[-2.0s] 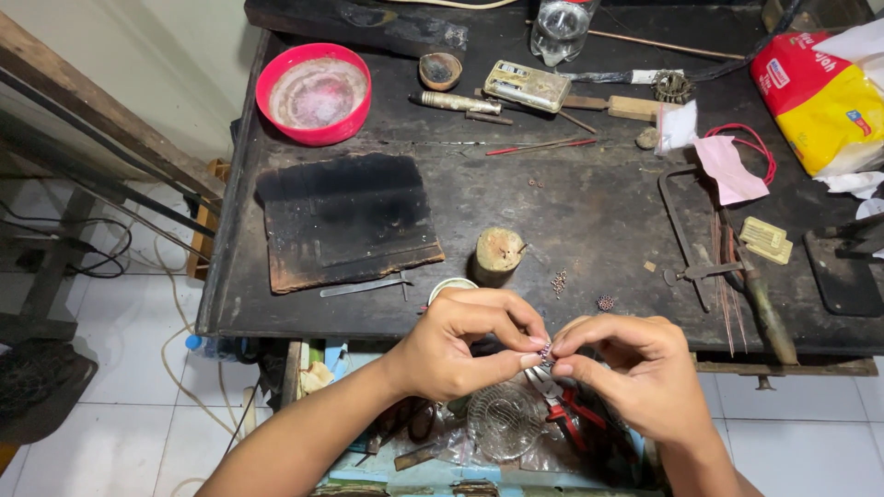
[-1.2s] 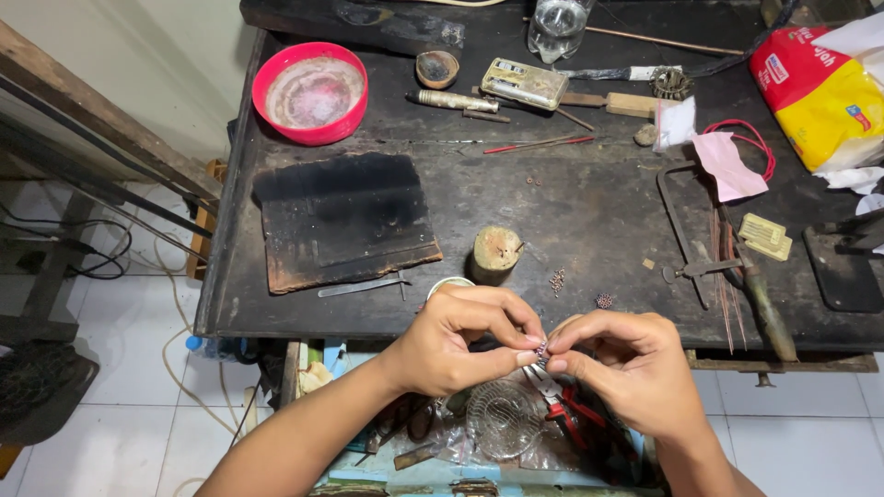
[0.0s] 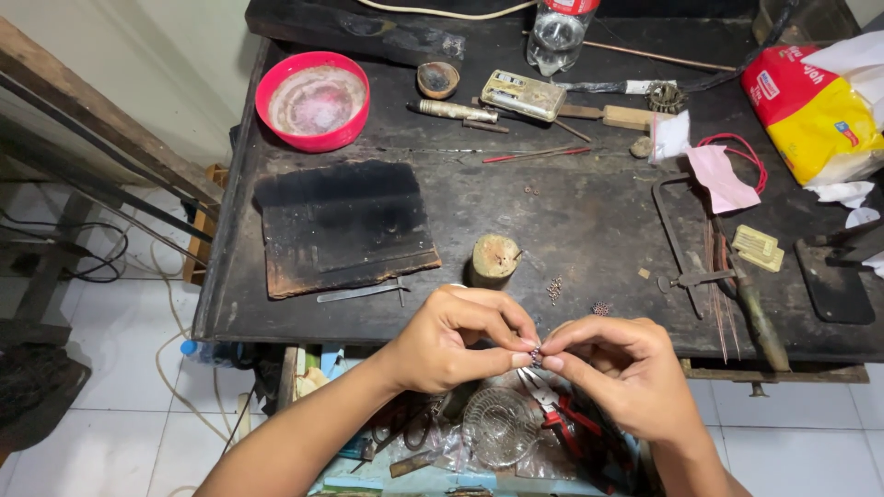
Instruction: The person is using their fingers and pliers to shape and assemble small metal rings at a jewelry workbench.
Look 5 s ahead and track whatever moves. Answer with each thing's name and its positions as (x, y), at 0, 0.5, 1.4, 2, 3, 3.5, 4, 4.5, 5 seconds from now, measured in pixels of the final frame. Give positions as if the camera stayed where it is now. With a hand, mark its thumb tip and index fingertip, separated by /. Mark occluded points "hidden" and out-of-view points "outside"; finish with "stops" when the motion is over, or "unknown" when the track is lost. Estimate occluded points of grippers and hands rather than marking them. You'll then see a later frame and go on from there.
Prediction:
small beaded copper ornament: (535, 358) (532, 353) (521, 330) (520, 311) (512, 324) stops
left hand: (529, 359)/(528, 357) (526, 356)/(523, 355) (496, 328)/(508, 323) (483, 327)/(482, 313) (474, 351)/(498, 329) (478, 356)/(497, 331) (476, 352)/(495, 329) (483, 348)/(496, 327) (485, 347)/(495, 327)
right hand: (546, 360)/(548, 357) (543, 357)/(547, 353) (533, 328)/(534, 319) (525, 312)/(535, 306) (519, 331)/(532, 320) (524, 341)/(528, 331) stops

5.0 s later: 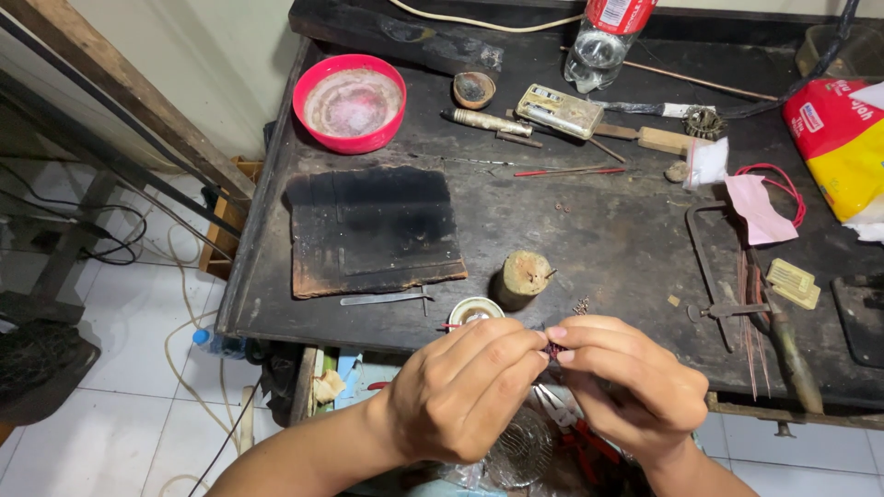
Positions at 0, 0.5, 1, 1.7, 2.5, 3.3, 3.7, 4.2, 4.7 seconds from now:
small beaded copper ornament: (552, 351) (554, 347) (560, 347) (553, 346) (551, 342) (554, 327) (571, 296) stops
left hand: (531, 376)/(538, 354) (519, 385)/(538, 356) (534, 375)/(528, 357) (531, 370)/(539, 350) (522, 376)/(540, 351) (528, 349)/(541, 332) (530, 365)/(552, 387) outside/(628, 450) outside/(660, 460)
right hand: (562, 363)/(563, 357) (559, 356)/(569, 351) (566, 351)/(585, 355) (554, 355)/(572, 348) (554, 357)/(567, 348) (558, 330)/(571, 331) (577, 299)/(588, 302) (567, 293)/(583, 297) (575, 299)/(593, 285)

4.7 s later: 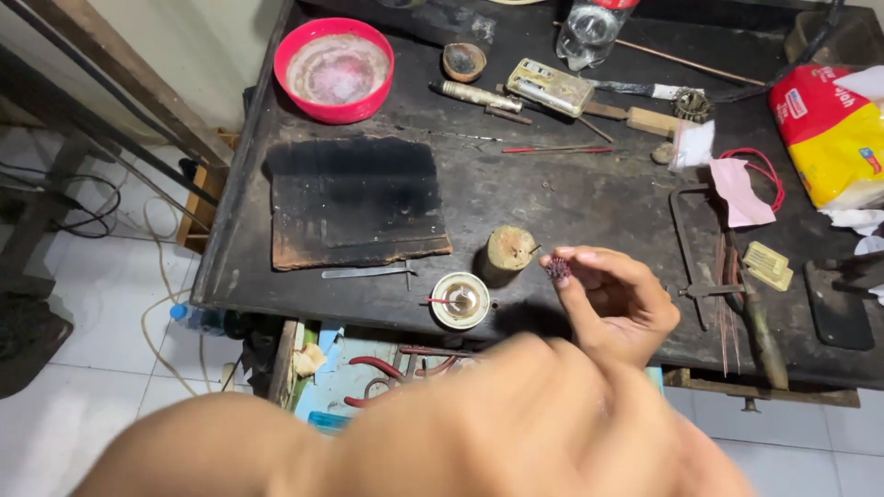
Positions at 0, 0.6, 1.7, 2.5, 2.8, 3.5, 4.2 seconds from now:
small beaded copper ornament: (558, 269) (552, 279) (576, 290) (605, 293) (612, 299) (609, 297) (592, 284)
left hand: (678, 476)/(638, 421) (526, 289)/(523, 271) (513, 282)/(511, 268) (507, 277)/(508, 265) (510, 281)/(508, 267) (510, 282)/(509, 270) (513, 287)/(514, 275)
right hand: (560, 274)/(578, 260) (555, 281)/(566, 277) (576, 293)/(624, 289) (604, 295)/(636, 287) (607, 295)/(633, 295) (612, 297)/(632, 292) (591, 287)/(612, 287)

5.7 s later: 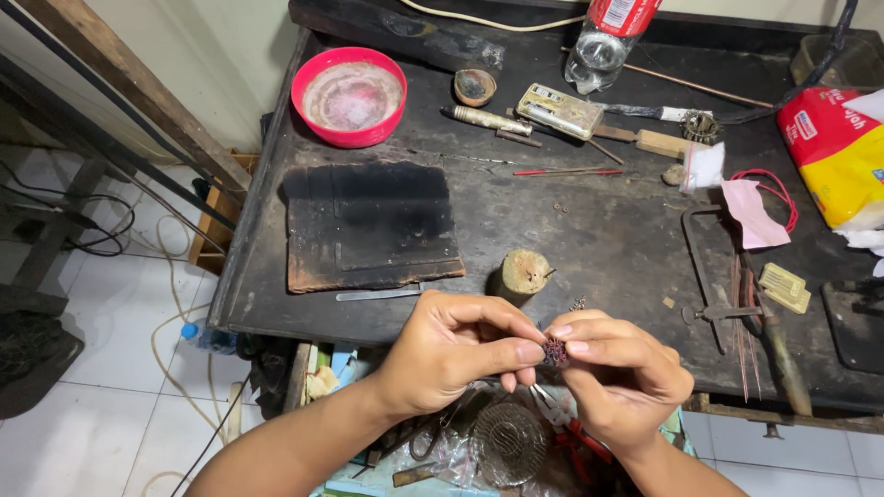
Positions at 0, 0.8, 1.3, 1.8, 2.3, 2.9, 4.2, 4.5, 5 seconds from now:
small beaded copper ornament: (554, 353) (555, 352) (557, 350) (598, 342) (614, 322) (614, 308) (534, 326) stops
left hand: (538, 356)/(541, 347) (539, 355)/(541, 345) (541, 354)/(543, 345) (527, 333)/(529, 317) (487, 364)/(458, 295) (447, 337)/(441, 313) (441, 329)/(446, 328) stops
right hand: (562, 360)/(571, 352) (561, 362)/(574, 354) (561, 361)/(575, 353) (604, 346)/(615, 340) (619, 327)/(635, 323) (614, 313)/(634, 311) (534, 340)/(542, 321) (533, 340)/(538, 320) (535, 344)/(537, 329)

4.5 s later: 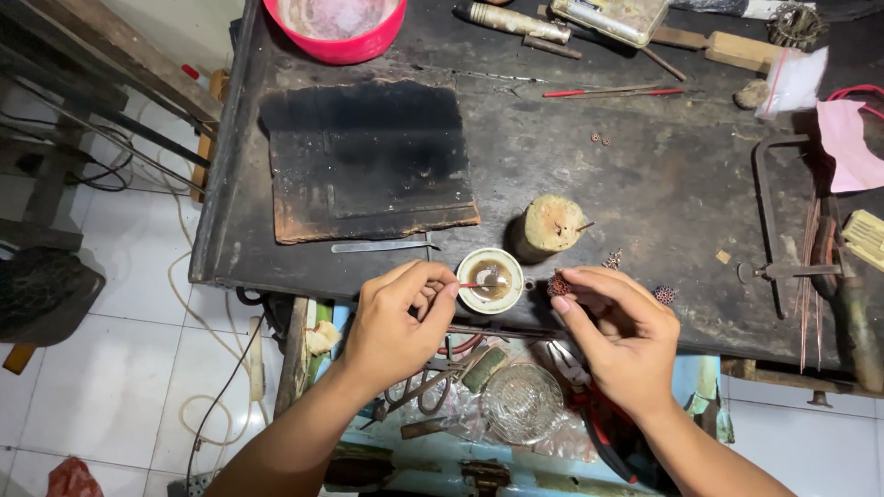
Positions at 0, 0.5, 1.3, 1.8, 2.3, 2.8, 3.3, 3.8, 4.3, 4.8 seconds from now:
small beaded copper ornament: (559, 286) (560, 295) (542, 315) (541, 317) (542, 317) (542, 318) (543, 318) (550, 308) (559, 299) (548, 316)
thin red-handled applicator stick: (477, 286) (480, 294) (500, 319) (504, 321) (507, 322) (509, 324) (508, 326) (473, 295) (473, 285) (513, 325)
left hand: (452, 288)/(456, 289) (450, 294)/(453, 298) (461, 323)/(466, 321) (467, 329)/(471, 327) (470, 330)/(474, 325) (473, 331)/(477, 326) (470, 333)/(477, 327) (454, 299)/(456, 301) (448, 289)/(452, 290) (473, 333)/(475, 329)
right hand: (559, 301)/(567, 279) (561, 308)/(565, 291) (561, 321)/(548, 309) (561, 319)/(548, 311) (562, 320)/(547, 312) (562, 318)/(545, 312) (562, 320)/(545, 313) (570, 309)/(556, 297) (561, 317)/(565, 290) (548, 329)/(553, 307)

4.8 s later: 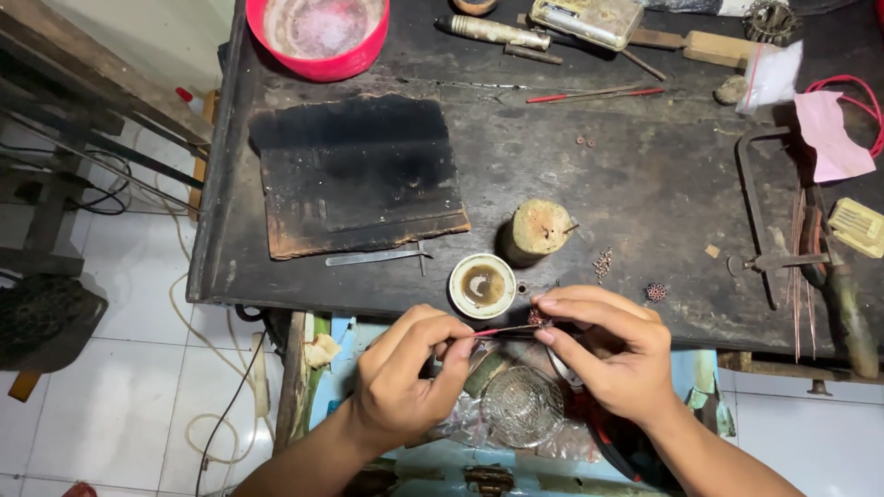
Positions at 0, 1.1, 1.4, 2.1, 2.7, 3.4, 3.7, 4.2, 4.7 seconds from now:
small beaded copper ornament: (539, 318) (535, 322) (543, 310) (559, 289) (553, 291) (542, 302) (535, 310) (532, 316) (531, 318)
thin red-handled applicator stick: (501, 329) (502, 331) (474, 316) (465, 288) (469, 293) (494, 320) (497, 325) stops
left hand: (463, 339)/(464, 334) (465, 341)/(469, 336) (449, 317)/(452, 319) (444, 294)/(445, 296) (445, 296)/(447, 298) (455, 326)/(458, 325) (461, 334)/(464, 332) (465, 337)/(467, 335) (469, 340)/(470, 336)
right hand: (539, 331)/(542, 309) (539, 335)/(537, 314) (550, 326)/(547, 299) (578, 291)/(566, 280) (566, 291)/(561, 281) (560, 304)/(549, 292) (552, 314)/(539, 305) (550, 316)/(535, 305) (549, 316)/(532, 306)

